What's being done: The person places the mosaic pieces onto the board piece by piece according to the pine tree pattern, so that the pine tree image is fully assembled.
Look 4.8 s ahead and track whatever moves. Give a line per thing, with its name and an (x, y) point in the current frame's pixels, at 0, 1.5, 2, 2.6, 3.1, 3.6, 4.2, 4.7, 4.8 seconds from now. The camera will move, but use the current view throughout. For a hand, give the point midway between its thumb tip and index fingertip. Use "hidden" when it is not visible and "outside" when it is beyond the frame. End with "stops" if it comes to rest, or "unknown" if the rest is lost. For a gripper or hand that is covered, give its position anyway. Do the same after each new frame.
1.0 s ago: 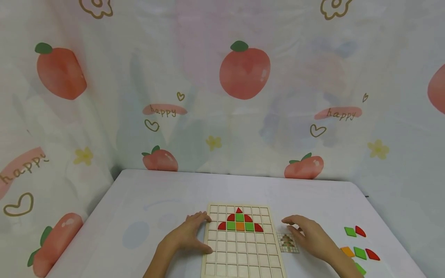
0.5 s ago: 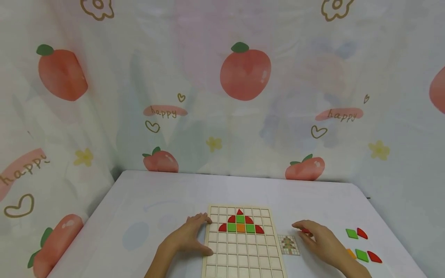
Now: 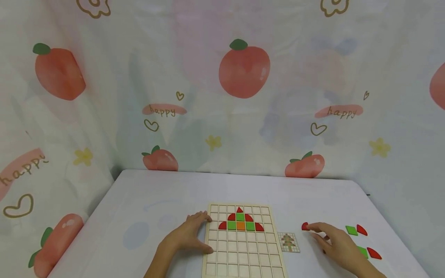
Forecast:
green square tile: (352, 230) (352, 230) (352, 230) (350, 231) (347, 231) (337, 228) (314, 227) (299, 230) (296, 232)
right hand: (315, 231) (364, 242) (360, 233) (358, 230) (355, 232) (346, 229) (322, 229) (308, 232) (305, 233)

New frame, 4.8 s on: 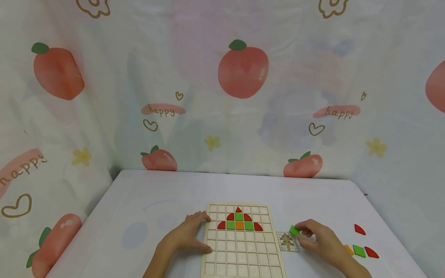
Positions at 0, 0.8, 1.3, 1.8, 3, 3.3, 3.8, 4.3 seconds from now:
green square tile: (294, 231) (267, 234) (248, 237) (241, 236) stops
right hand: (303, 232) (276, 235) (258, 241) (250, 240) (272, 232) (282, 228) (294, 227) (305, 227)

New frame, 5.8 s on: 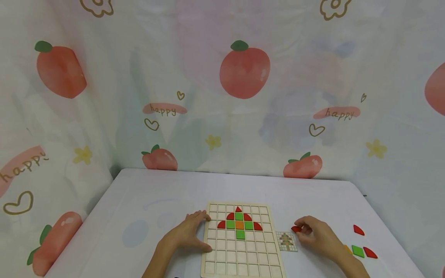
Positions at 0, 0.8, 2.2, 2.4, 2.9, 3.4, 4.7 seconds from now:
red quarter-circle tile: (296, 229) (271, 233) (232, 235) stops
right hand: (303, 230) (278, 235) (239, 238) (238, 237) (239, 239) (253, 240) (298, 238)

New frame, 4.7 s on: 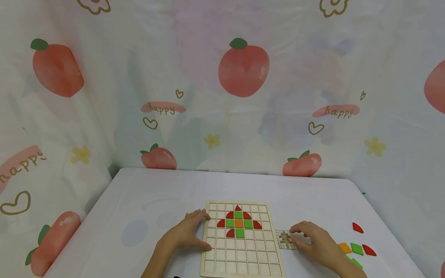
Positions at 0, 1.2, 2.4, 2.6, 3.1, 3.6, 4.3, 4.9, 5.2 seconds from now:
red quarter-circle tile: (357, 228) hidden (357, 227) (357, 226) (350, 228) (330, 228) (301, 229) (280, 234) (270, 235)
right hand: (297, 236) (343, 232) (359, 227) (359, 227) (352, 227) (333, 227) (303, 229) (283, 234) (274, 236)

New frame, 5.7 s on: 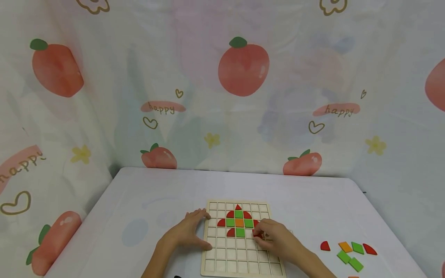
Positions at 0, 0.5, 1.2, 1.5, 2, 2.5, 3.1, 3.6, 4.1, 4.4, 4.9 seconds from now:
orange square tile: (346, 247) (346, 247) (346, 247) (346, 247) (346, 247) (346, 247) (346, 247) (346, 247) (342, 243) (340, 242) (322, 236)
right hand: (261, 237) (255, 236) (268, 230) (281, 227) (298, 228) (320, 230) (340, 238) (350, 245) (349, 244) (347, 243) (329, 240)

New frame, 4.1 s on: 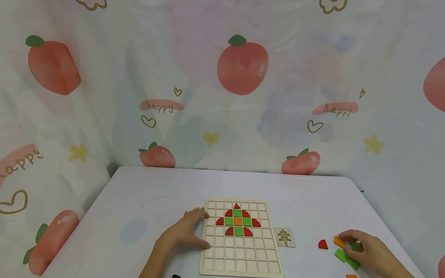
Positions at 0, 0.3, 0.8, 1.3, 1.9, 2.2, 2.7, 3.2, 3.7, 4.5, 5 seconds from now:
orange square tile: (339, 242) (338, 241) (320, 235) (298, 236) (279, 240) (268, 242) (252, 244) (242, 244) stops
right hand: (347, 243) (344, 242) (327, 239) (305, 237) (286, 240) (277, 242) (262, 247) (251, 246) (247, 246) (267, 245) (285, 243)

